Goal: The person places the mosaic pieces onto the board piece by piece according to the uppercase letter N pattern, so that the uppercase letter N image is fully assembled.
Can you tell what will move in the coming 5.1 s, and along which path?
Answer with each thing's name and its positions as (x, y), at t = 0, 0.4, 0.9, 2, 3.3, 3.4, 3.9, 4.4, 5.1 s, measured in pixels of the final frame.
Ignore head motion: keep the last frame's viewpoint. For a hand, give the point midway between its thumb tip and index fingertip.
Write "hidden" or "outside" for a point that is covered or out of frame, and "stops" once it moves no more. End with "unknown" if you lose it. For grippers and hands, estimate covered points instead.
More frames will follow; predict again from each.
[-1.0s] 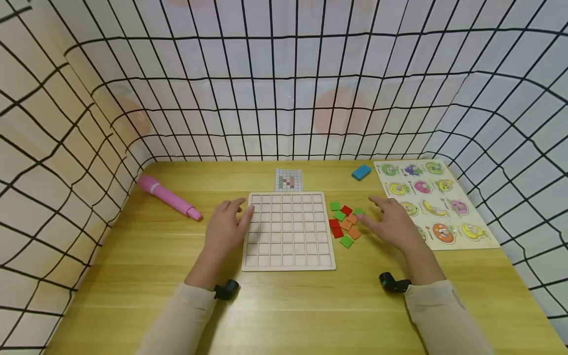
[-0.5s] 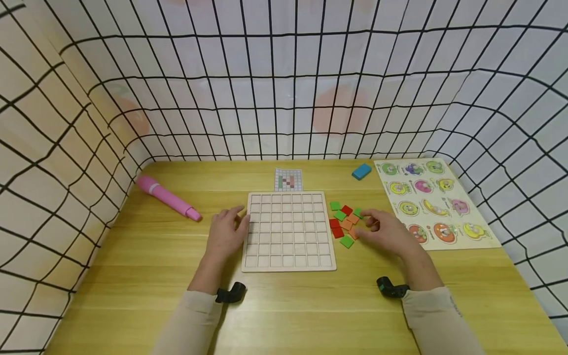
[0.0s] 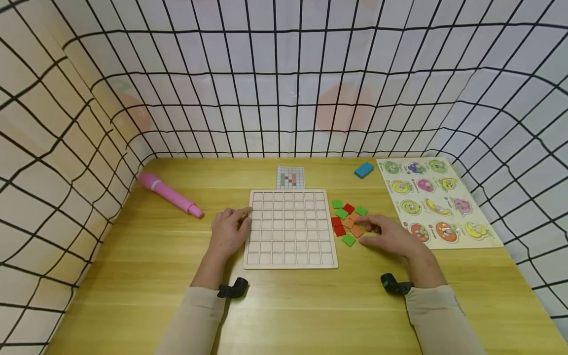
orange square mosaic tile: (357, 231) (357, 231) (357, 230) (357, 233) (332, 208) (328, 208) (305, 212) (300, 213) (300, 214)
right hand: (360, 232) (360, 231) (360, 231) (360, 235) (336, 210) (331, 209) (309, 213) (305, 214) (338, 217)

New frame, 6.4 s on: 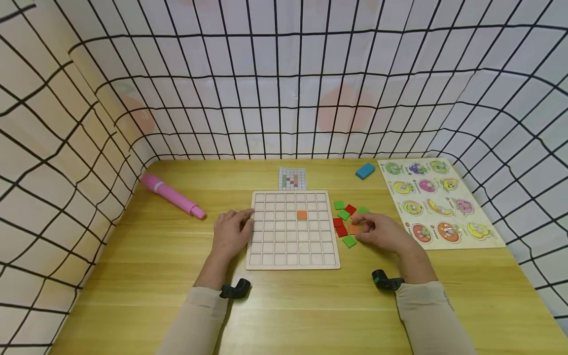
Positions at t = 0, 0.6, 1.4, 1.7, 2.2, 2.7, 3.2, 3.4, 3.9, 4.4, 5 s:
orange square mosaic tile: (353, 229) (354, 229) (355, 229) (353, 224) (335, 221) (315, 223) (304, 223) stops

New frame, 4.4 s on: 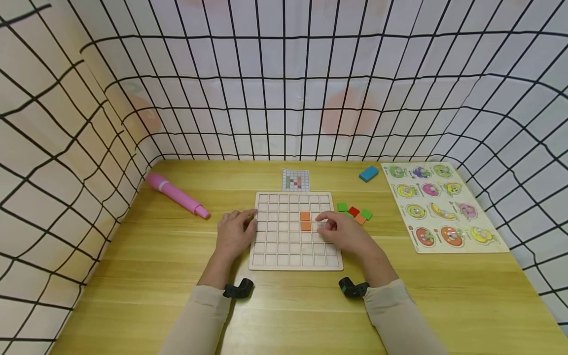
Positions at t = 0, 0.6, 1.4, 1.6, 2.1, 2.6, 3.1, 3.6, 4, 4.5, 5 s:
orange square mosaic tile: (360, 219) (359, 220) (358, 221) (356, 223) (355, 226) (354, 225) (355, 226) (355, 225) (353, 224) (338, 224) (319, 233)
right hand: (320, 226) (348, 220) (358, 225) (360, 224) (360, 226) (359, 226) (358, 226) (359, 226) (357, 225) (342, 226) (324, 235)

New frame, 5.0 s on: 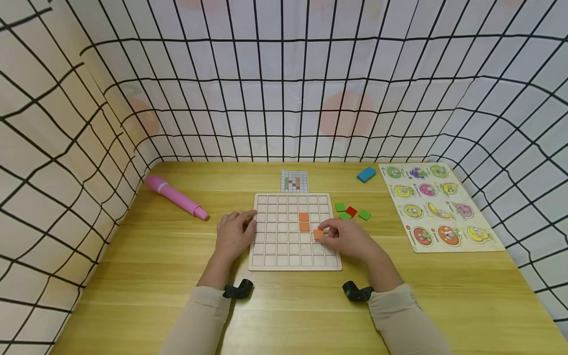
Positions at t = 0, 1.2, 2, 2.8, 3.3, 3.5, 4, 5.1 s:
orange square mosaic tile: (318, 234) (305, 237) stops
right hand: (322, 235) (309, 237) (316, 231) (348, 221) (347, 232) (348, 232) (357, 227) (354, 229)

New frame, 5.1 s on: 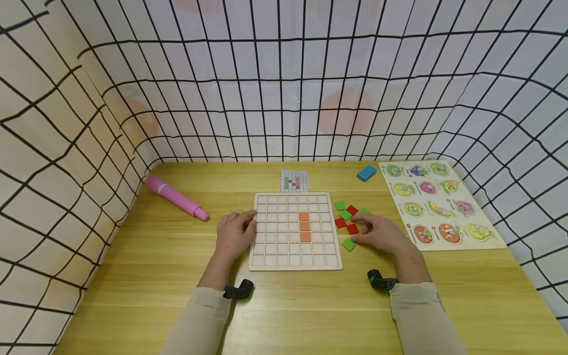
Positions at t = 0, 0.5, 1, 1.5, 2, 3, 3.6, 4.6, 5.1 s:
red square mosaic tile: (352, 229) (352, 229) (353, 229) (350, 227) (335, 229) (311, 244) (306, 248) stops
right hand: (354, 228) (354, 228) (357, 229) (355, 228) (339, 232) (316, 247) (311, 250) (324, 235) (342, 224)

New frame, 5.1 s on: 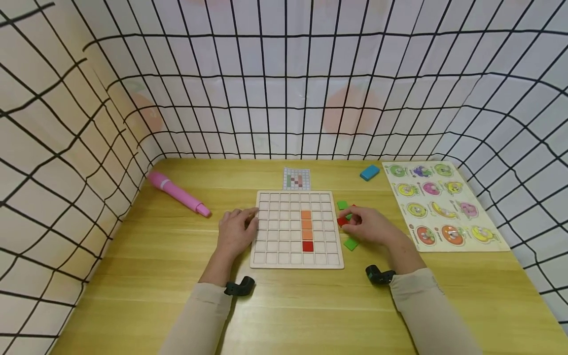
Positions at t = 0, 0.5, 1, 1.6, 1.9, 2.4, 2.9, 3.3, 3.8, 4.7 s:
red square mosaic tile: (343, 221) (343, 221) (343, 221) (343, 223) (344, 224) (345, 223) (331, 225) (316, 231) (302, 235) (297, 235)
right hand: (344, 223) (344, 223) (344, 222) (346, 223) (347, 225) (347, 223) (334, 226) (319, 234) (304, 237) (298, 236)

